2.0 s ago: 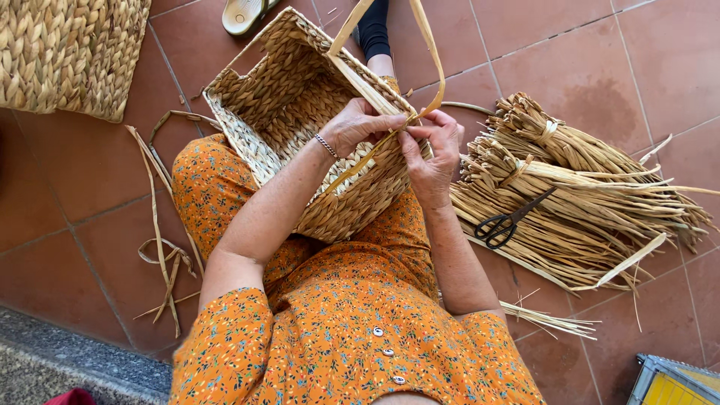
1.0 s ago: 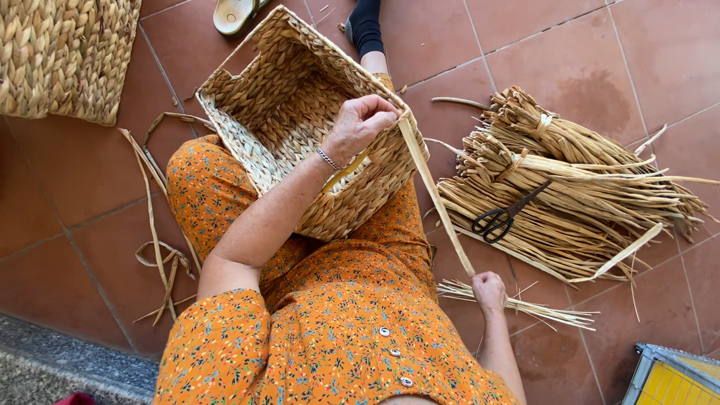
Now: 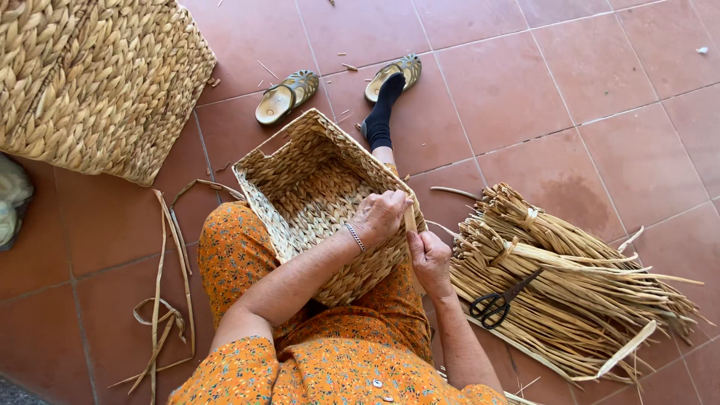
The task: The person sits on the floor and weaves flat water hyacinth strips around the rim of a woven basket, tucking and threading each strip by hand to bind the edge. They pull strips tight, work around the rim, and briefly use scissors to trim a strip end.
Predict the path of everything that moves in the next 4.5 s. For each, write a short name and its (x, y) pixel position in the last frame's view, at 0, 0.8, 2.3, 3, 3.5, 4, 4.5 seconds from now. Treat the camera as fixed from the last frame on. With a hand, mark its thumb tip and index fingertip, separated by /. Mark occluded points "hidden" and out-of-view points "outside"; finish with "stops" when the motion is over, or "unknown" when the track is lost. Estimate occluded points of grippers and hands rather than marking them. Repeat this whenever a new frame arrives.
flat water hyacinth strip: (414, 242) (388, 255) (289, 157) (331, 150) (323, 153) (326, 152) (326, 158)
left hand: (409, 200)/(400, 203) (403, 202)/(404, 186) (187, 126)/(174, 109) (382, 179)/(382, 180) (393, 204)/(393, 193) (402, 204)/(403, 194) (394, 203)/(395, 195)
right hand: (410, 233)/(418, 248) (389, 233)/(393, 236) (402, 213)/(412, 190) (401, 211)/(413, 190) (398, 211)/(413, 191) (400, 214)/(409, 210) (397, 216)/(406, 210)

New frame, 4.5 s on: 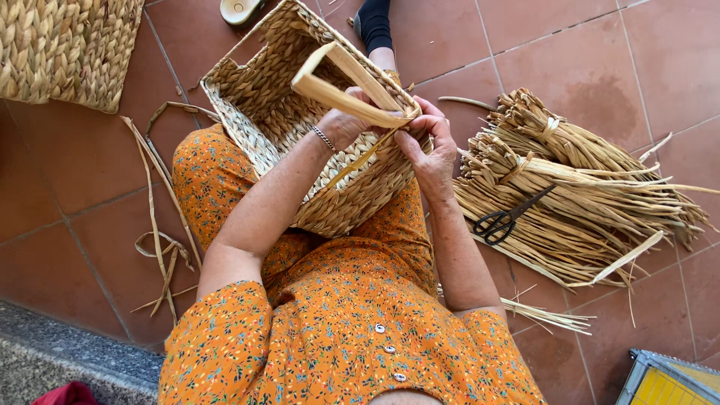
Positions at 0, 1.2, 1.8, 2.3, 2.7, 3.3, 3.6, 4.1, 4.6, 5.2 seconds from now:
flat water hyacinth strip: (315, 65) (423, 199) (416, 177) (411, 181) (415, 169) (405, 177) (388, 188) (351, 137) (282, 58) (285, 66)
left hand: (397, 117)/(398, 109) (399, 134)/(399, 118) (392, 133)/(395, 123) (394, 133)/(391, 126) (395, 135)/(392, 127) (399, 131)/(392, 131) (398, 143)/(394, 132) (375, 105)/(386, 113) (241, 35)/(248, 30) outside/(157, 1)
right hand: (400, 133)/(411, 126) (443, 288)/(450, 286) (413, 159)/(418, 147) (419, 155)/(398, 164) (410, 171)/(416, 174) (398, 183)/(408, 198) (377, 202)/(383, 205) (406, 118)/(414, 100) (401, 118)/(410, 111) (403, 122)/(413, 103)

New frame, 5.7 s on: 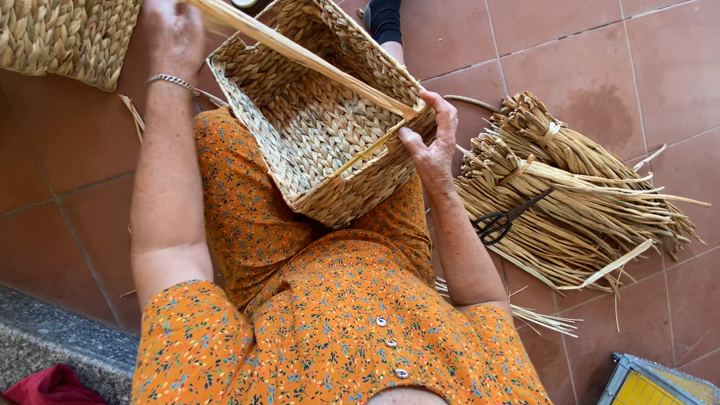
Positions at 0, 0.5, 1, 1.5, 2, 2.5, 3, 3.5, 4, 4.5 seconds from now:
flat water hyacinth strip: (295, 54) (348, 44) (341, 58) (343, 64) (349, 52) (366, 67) (419, 193) (419, 201) (418, 194) (394, 190)
left hand: outside/(216, 11) (386, 105)/(386, 101) (395, 122)/(397, 106) (390, 119)/(391, 108) (393, 111)/(394, 116) (399, 137)/(384, 134) (400, 135)/(403, 116) (396, 137)/(407, 117) (396, 131)/(399, 119) (393, 139)/(395, 129)
right hand: (404, 132)/(424, 94) (402, 132)/(428, 95) (399, 132)/(412, 125) (400, 137)/(411, 125) (404, 144)/(412, 144) (439, 202)/(445, 205) (454, 284)/(457, 283) (441, 291)/(443, 286) (428, 180)/(422, 168) (390, 181)/(399, 195)

